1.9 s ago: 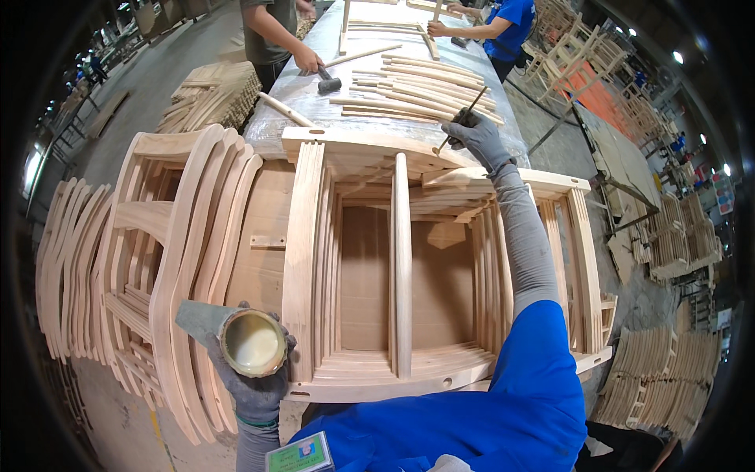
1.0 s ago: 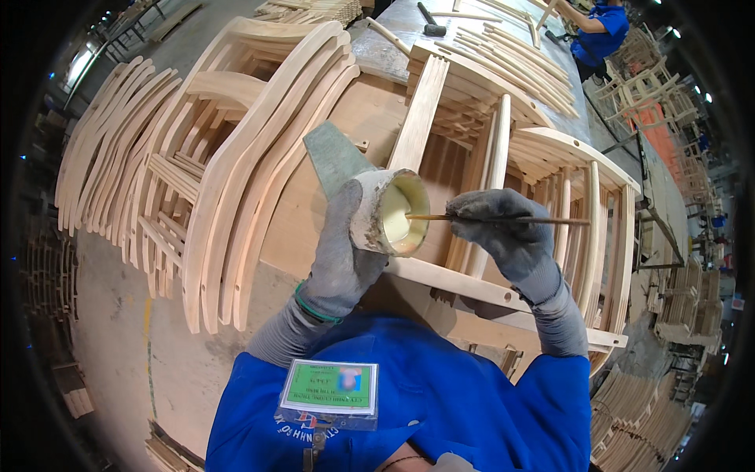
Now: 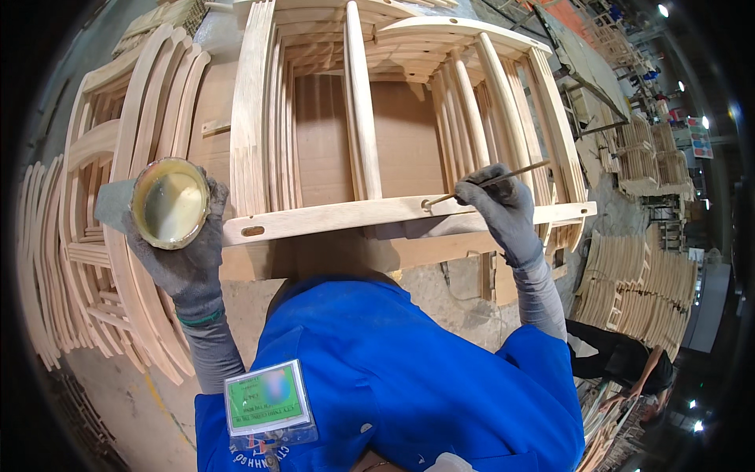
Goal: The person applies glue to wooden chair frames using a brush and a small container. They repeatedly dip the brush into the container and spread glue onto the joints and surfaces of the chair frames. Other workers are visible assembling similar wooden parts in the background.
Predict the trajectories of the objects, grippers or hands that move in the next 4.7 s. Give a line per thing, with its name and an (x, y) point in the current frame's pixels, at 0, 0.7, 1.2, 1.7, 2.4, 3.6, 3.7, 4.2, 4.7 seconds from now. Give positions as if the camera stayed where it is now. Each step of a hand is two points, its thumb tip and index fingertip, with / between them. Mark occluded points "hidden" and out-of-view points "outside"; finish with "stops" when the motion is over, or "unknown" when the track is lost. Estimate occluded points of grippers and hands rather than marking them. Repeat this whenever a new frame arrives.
glue cup with green handle: (164, 204) (165, 202) (168, 217) (189, 220) (196, 157) (203, 166) (204, 167) (197, 158) (177, 185)
thin wooden glue brush: (486, 183) (479, 192) (491, 185) (296, 194) (268, 94) outside outside outside (260, 123)
left hand: (129, 219)/(160, 174) (132, 220)/(160, 173) (128, 240)/(157, 192) (143, 221)/(181, 171) (162, 171)/(192, 131) (165, 179)/(197, 144) (166, 180)/(198, 145) (159, 177)/(190, 137) (141, 190)/(175, 145)
right hand: (464, 192)/(466, 185) (449, 200)/(452, 191) (462, 191)/(465, 181) (265, 229)/(252, 206) (276, 72)/(267, 84) outside outside outside (240, 159)/(222, 142)

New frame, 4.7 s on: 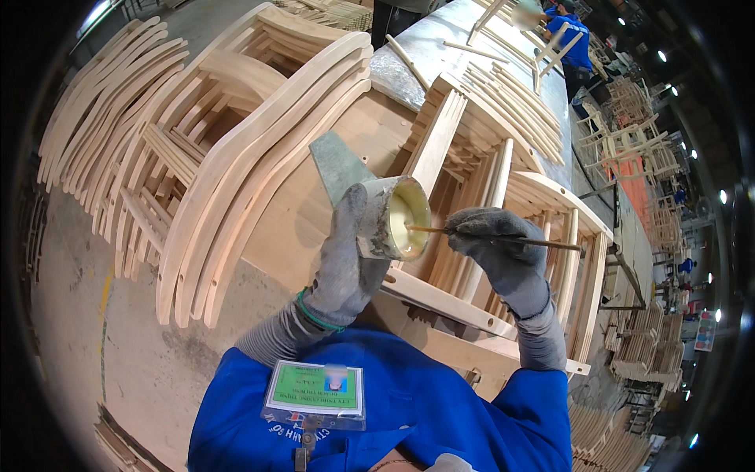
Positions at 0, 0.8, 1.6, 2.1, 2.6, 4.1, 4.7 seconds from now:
glue cup with green handle: (387, 214) (343, 212) (348, 212) (349, 213) (352, 215) (518, 398) (549, 365)
thin wooden glue brush: (495, 238) (475, 269) (447, 287) (433, 270) (446, 284) (550, 462) (566, 414)
left hand: (353, 189)/(400, 183) (308, 209)/(339, 184) (305, 200)/(347, 184) (304, 199)/(351, 184) (306, 200)/(349, 188) (522, 385)/(531, 377) (553, 355)/(555, 342)
right hand: (462, 244)/(463, 227) (484, 263)/(479, 256) (414, 283)/(420, 275) (401, 271)/(412, 273) (420, 278)/(427, 278) (541, 458)/(552, 455) (553, 404)/(559, 398)

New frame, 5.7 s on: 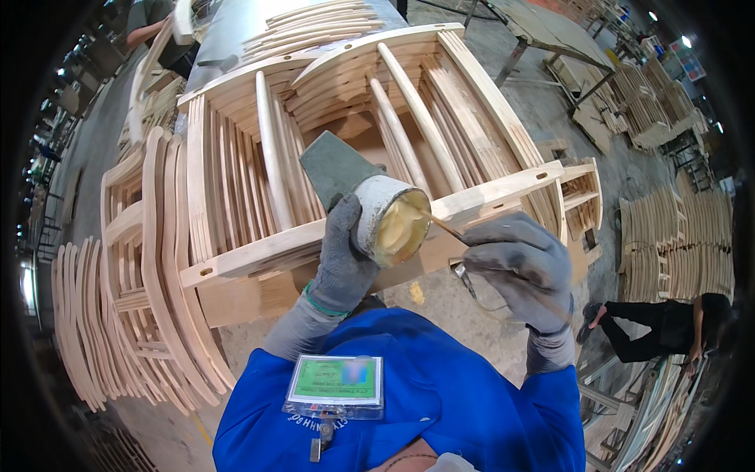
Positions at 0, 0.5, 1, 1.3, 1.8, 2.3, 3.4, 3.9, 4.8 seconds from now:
glue cup with green handle: (385, 215) (349, 221) (362, 230) (360, 221) (305, 227) (296, 230) (285, 230) (327, 206) (294, 166)
thin wooden glue brush: (481, 245) (447, 317) (465, 278) (460, 274) (461, 194) (444, 187) (469, 192) (432, 230) (377, 4)
left hand: (345, 203)/(378, 178) (310, 226)/(335, 186) (307, 225)/(349, 193) (316, 219)/(349, 190) (259, 235)/(283, 203) (249, 238)/(273, 204) (243, 234)/(268, 203) (283, 222)/(308, 178) (313, 172)/(269, 161)
right hand: (477, 271)/(479, 256) (431, 313)/(431, 303) (469, 293)/(485, 279) (479, 285)/(491, 272) (443, 207)/(449, 201) (424, 198)/(436, 196) (459, 184)/(465, 188) (443, 246)/(450, 232) outside

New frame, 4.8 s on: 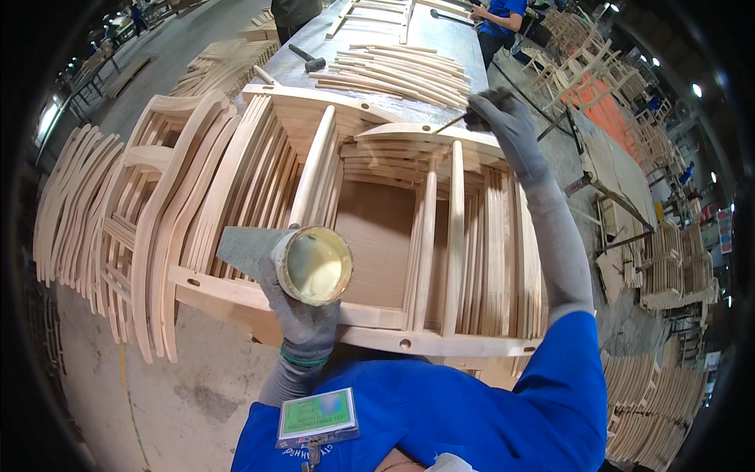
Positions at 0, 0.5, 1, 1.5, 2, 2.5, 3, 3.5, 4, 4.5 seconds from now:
glue cup with green handle: (307, 263) (289, 256) (285, 253) (276, 268) (343, 274) (361, 286) (415, 275) (382, 248) (368, 240) (364, 241)
thin wooden glue brush: (470, 111) (435, 91) (426, 95) (432, 95) (473, 261) (477, 367) (515, 318) (562, 142) (545, 133) (536, 122)
left hand: (321, 278)/(286, 245) (252, 264)/(270, 234) (246, 258)/(269, 230) (242, 275)/(256, 243) (300, 282)/(316, 237) (360, 309)/(325, 253) (382, 274)/(399, 231) (345, 244)/(370, 218) (332, 235)/(356, 215) (328, 236)/(353, 213)
right hand: (473, 100)/(471, 103) (422, 93)/(428, 96) (416, 98)/(423, 99) (420, 100)/(421, 98) (484, 252)/(483, 239) (484, 381)/(493, 378) (534, 319)/(532, 307) (561, 131)/(559, 137) (543, 127)/(542, 132) (524, 119)/(531, 122)

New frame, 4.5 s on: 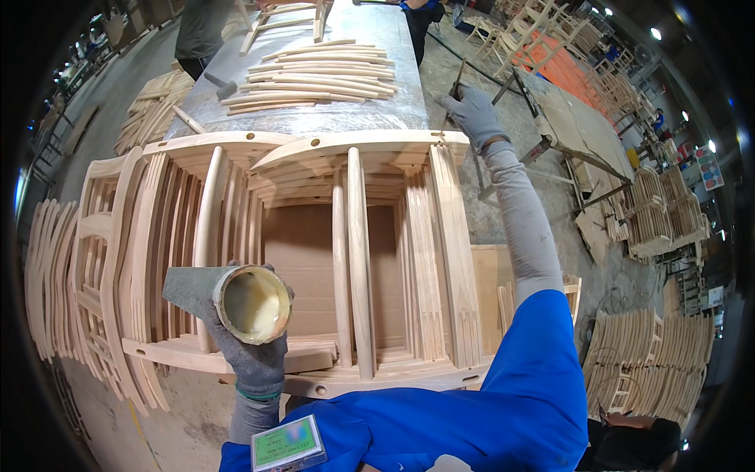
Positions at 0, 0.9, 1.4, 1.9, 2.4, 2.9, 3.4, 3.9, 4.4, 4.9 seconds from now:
glue cup with green handle: (245, 302) (290, 347) (298, 375) (302, 354) (289, 349) (283, 351) (288, 362) (323, 375) (373, 380) (247, 455)
thin wooden glue brush: (453, 98) (401, 393) (404, 441) (499, 402) (531, 379) (509, 392) (506, 388) (533, 380) (473, 397) outside
left hand: (206, 308)/(231, 273) (226, 339)/(273, 299) (232, 376)/(278, 318) (297, 377)/(265, 311) (272, 361)/(266, 317) (248, 359)/(260, 314) (272, 375)/(266, 320) (343, 383)/(302, 343) (334, 375)/(365, 346) (265, 466)/(237, 435)
right hand: (434, 99)/(449, 99) (374, 395)/(382, 384) (399, 450)/(411, 448) (514, 415)/(521, 405) (530, 377)/(532, 369) (488, 392)/(494, 387) (483, 391)/(491, 387) (520, 377)/(524, 371) (447, 403)/(468, 396) (337, 469)/outside

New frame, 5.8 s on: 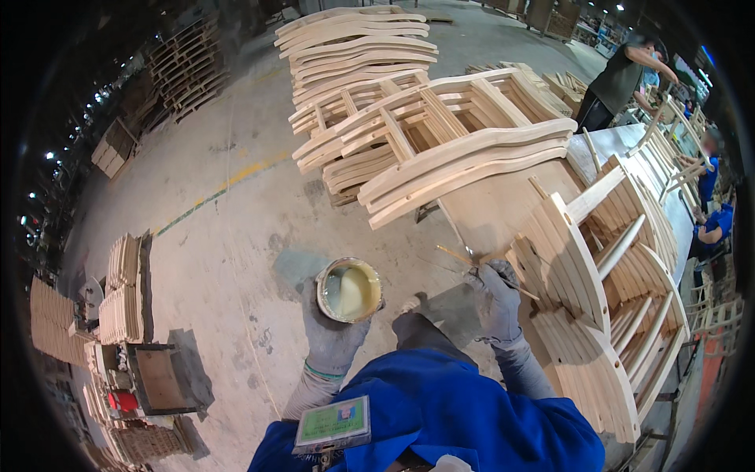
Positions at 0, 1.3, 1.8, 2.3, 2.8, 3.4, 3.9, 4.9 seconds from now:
glue cup with green handle: (346, 289) (335, 77) (343, 69) (323, 82) (312, 91) (309, 89) (332, 84) (361, 95)
thin wooden glue brush: (488, 274) (351, 80) (351, 80) (373, 101) (370, 101) (369, 103) (351, 73) (377, 116)
left hand: (321, 289)/(340, 267) (321, 76)/(333, 75) (333, 64)/(348, 69) (318, 81)/(318, 77) (300, 85)/(312, 88) (297, 84)/(311, 85) (328, 96)/(325, 78) (354, 102)/(360, 88)
right hand: (487, 272)/(485, 264) (345, 84)/(347, 80) (349, 81)/(354, 80) (370, 101)/(373, 101) (364, 103)/(368, 104) (362, 105)/(367, 105) (347, 75)/(352, 72) (375, 114)/(381, 117)

